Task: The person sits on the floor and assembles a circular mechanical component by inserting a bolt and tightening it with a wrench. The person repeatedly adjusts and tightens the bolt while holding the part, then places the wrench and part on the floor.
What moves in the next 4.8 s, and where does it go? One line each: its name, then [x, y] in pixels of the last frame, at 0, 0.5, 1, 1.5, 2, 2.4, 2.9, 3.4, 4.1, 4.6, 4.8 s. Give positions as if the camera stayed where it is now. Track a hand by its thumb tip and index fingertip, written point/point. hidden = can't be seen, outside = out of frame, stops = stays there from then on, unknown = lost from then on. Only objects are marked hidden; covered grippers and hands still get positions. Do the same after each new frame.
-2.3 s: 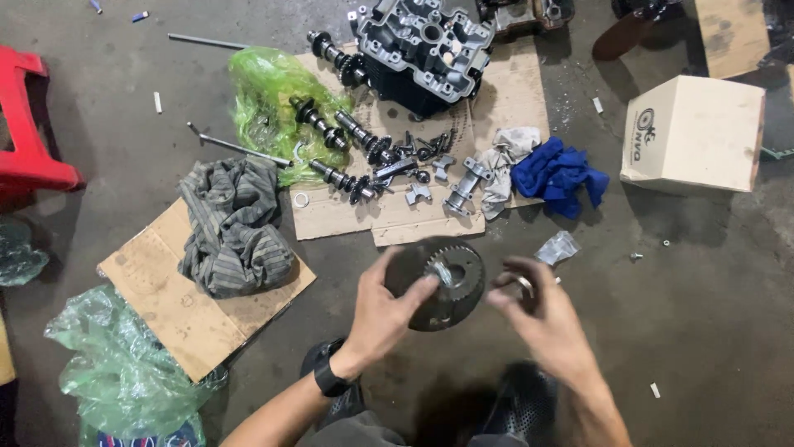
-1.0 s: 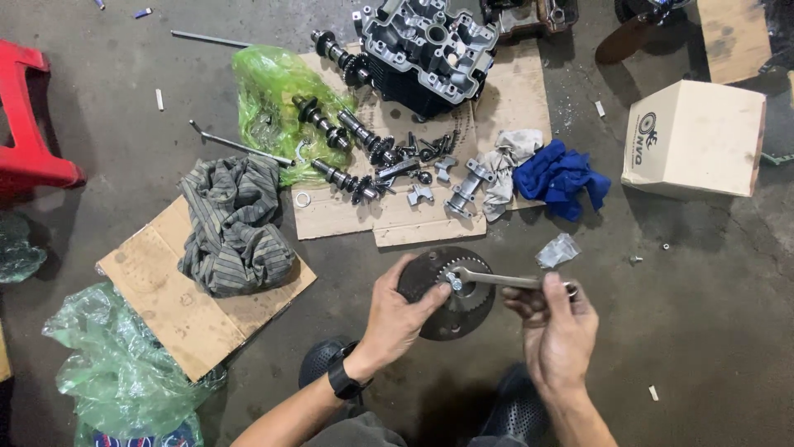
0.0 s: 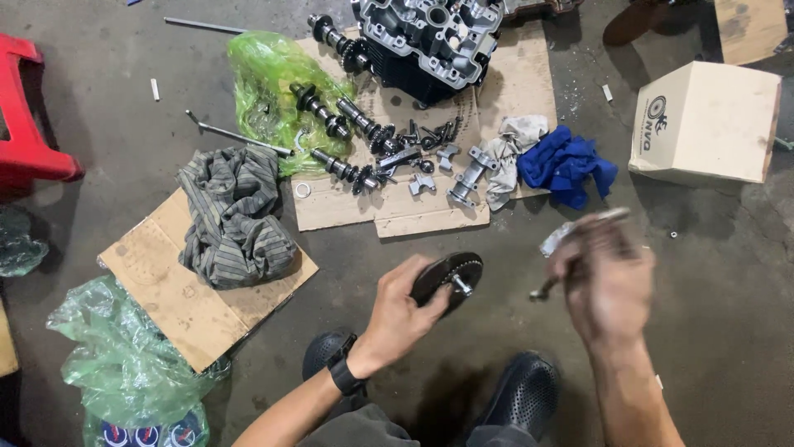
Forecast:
dark round disc with bolted sprocket: [448, 283] [447, 275] [438, 277] [443, 298] [444, 260] [443, 295] [442, 267] [438, 308] [429, 303] [435, 273] [437, 280]
silver combination wrench: [573, 255] [472, 269] [503, 285] [481, 294] [463, 301] [462, 305] [460, 311] [466, 316] [472, 322] [479, 302] [487, 304]
left hand: [450, 292]/[449, 273] [446, 291]/[454, 261] [438, 274]/[435, 257] [448, 299]/[453, 277] [445, 259]/[443, 242] [446, 287]/[452, 269] [440, 265]/[436, 251] [443, 295]/[449, 277] [432, 288]/[433, 283] [413, 261]/[424, 250] [422, 272]/[426, 254]
right hand: [576, 240]/[566, 236] [467, 279]/[467, 278] [507, 278]/[500, 266] [482, 304]/[480, 278] [472, 269]/[465, 271] [474, 296]/[486, 281] [464, 290]/[467, 286] [467, 316]/[479, 297] [452, 326]/[456, 318] [446, 294]/[460, 271] [454, 294]/[464, 278]

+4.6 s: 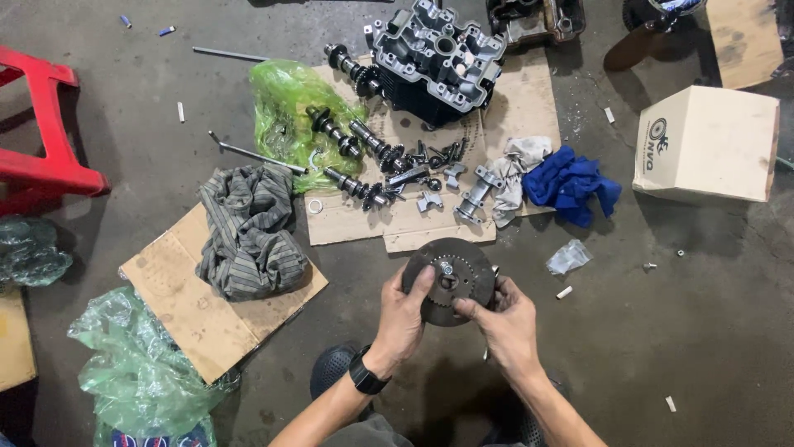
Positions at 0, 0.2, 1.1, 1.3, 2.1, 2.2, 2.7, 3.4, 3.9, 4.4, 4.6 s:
dark round disc with bolted sprocket: [449, 282] [451, 288] [442, 288] [444, 294] [441, 295] [443, 298] [455, 299] [455, 303] [456, 307] [466, 305] [465, 306]
silver combination wrench: [493, 310] [500, 312] [484, 300] [469, 304] [544, 272] [532, 277] [511, 313] [512, 316] [677, 320] [548, 311] [524, 324]
left hand: [428, 270]/[438, 260] [436, 280]/[441, 263] [424, 283]/[432, 265] [433, 288]/[437, 271] [420, 278]/[435, 268] [417, 277]/[436, 267] [441, 296]/[446, 271] [453, 307]/[451, 278] [454, 322]/[459, 290] [462, 332]/[469, 289] [460, 331]/[467, 291]
right hand: [460, 303]/[474, 280] [468, 303]/[477, 287] [481, 298]/[474, 292] [463, 296]/[458, 298] [516, 288]/[517, 269] [514, 291]/[518, 269] [483, 309]/[488, 290] [486, 310]/[492, 297] [640, 300]/[628, 289] [561, 307]/[552, 297] [524, 323]/[528, 310]

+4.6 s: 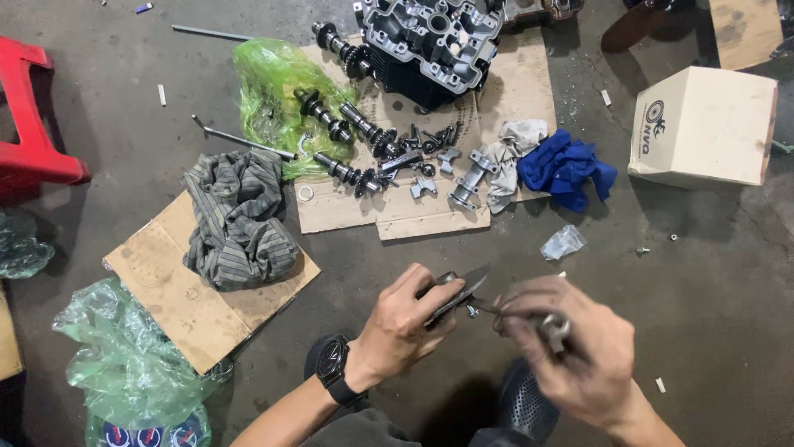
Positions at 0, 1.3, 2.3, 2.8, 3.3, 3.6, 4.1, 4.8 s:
dark round disc with bolted sprocket: [455, 296] [436, 292] [437, 298] [451, 310] [429, 296] [435, 290] [445, 291] [439, 282]
silver combination wrench: [515, 315] hidden hidden hidden [500, 304] [500, 304] hidden hidden
small silver bolt: [641, 250] [641, 250] [641, 250] [641, 250] [598, 259] [561, 267] [468, 287] [462, 287]
left hand: [450, 321]/[458, 280] [430, 292]/[425, 265] [430, 299]/[428, 272] [390, 282]/[421, 274] [421, 284]/[423, 279] [417, 281]/[417, 270] [436, 293]/[430, 278] [443, 300]/[439, 275]
right hand: [515, 314]/[519, 301] [451, 308]/[464, 284] [448, 316]/[469, 296] [488, 299]/[482, 290] [621, 242]/[629, 239] [635, 254]/[639, 250] [500, 303]/[486, 294] [484, 301]/[475, 290]

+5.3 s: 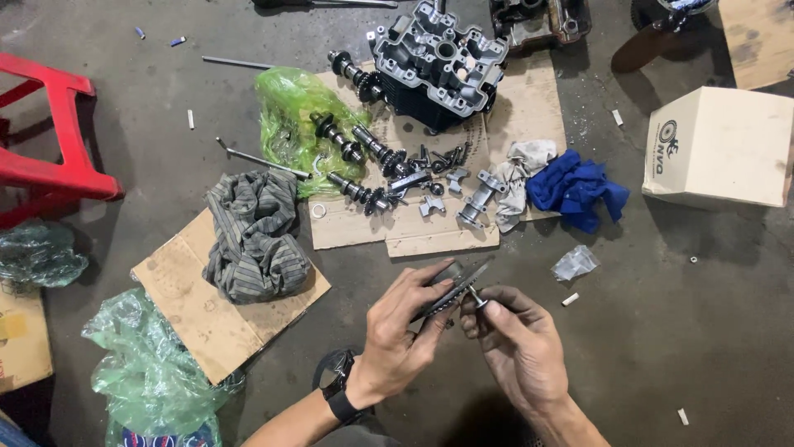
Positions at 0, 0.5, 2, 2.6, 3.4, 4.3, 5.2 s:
dark round disc with bolted sprocket: [452, 292] [459, 288] [463, 307] [465, 316] [463, 315] [466, 319] [465, 311]
small silver bolt: [476, 297] [483, 297] [488, 287] [479, 289] [468, 290] [498, 290] hidden
left hand: [453, 312]/[449, 289] [456, 315]/[453, 288] [447, 295]/[441, 302] [446, 296]/[450, 287] [457, 303]/[449, 306] [455, 306]/[451, 305] [437, 296]/[452, 294]
right hand: [498, 309]/[487, 295] [483, 311]/[484, 293] [504, 303]/[503, 279] [492, 301]/[481, 276] [494, 318]/[476, 283] [503, 296]/[508, 277] [472, 304]/[483, 294]

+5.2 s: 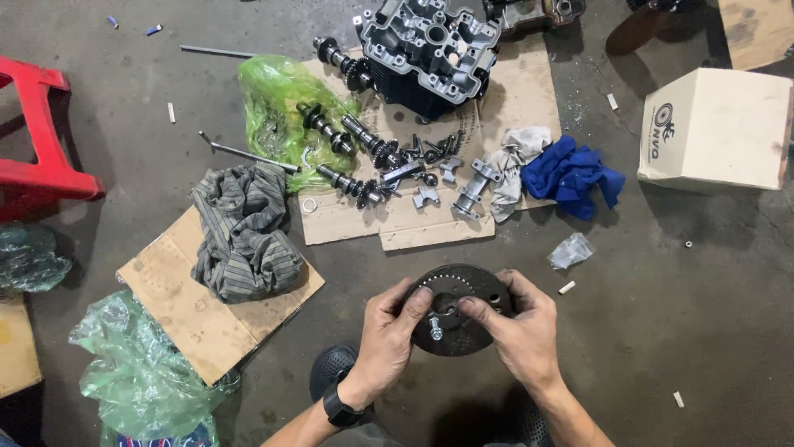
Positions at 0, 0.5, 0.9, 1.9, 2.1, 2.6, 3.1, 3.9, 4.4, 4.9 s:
dark round disc with bolted sprocket: [455, 309] [455, 311] [453, 311] [485, 364] [463, 281] [441, 271] [438, 272] [438, 262] stops
silver combination wrench: hidden hidden hidden hidden hidden hidden [510, 315] [517, 277] [511, 269] [511, 269]
left hand: [428, 295]/[442, 293] [425, 293]/[441, 296] [436, 307]/[446, 297] [472, 405]/[474, 404] [436, 291]/[437, 271] [417, 257]/[417, 252] [418, 258]/[409, 255] [455, 289]/[455, 278] [452, 292]/[451, 282] [447, 296]/[446, 285]
right hand: [463, 302]/[473, 292] [464, 303]/[473, 295] [468, 311]/[478, 294] [535, 345]/[542, 331] [482, 289]/[493, 273] [481, 269]/[487, 262] [525, 300]/[528, 292] [520, 276]/[527, 270] [538, 258]/[535, 251] [687, 231]/[696, 237]

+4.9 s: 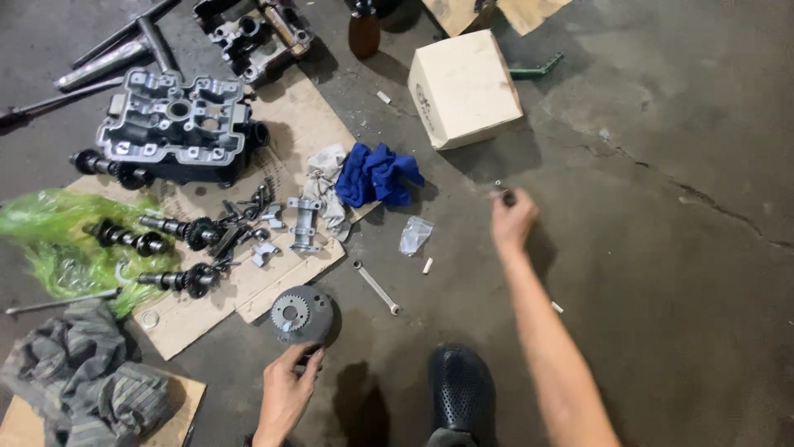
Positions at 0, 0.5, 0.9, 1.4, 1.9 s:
small silver bolt: hidden hidden hidden [375, 264] [359, 250]
left hand: [319, 353]/[316, 341] [328, 366]/[325, 359] [320, 369]/[317, 361] [287, 361]/[287, 358] [282, 360]/[280, 344]
right hand: [490, 193]/[499, 194] [413, 257]/[416, 248] [356, 311]/[355, 301] [388, 277]/[376, 266] [378, 274]/[373, 266]

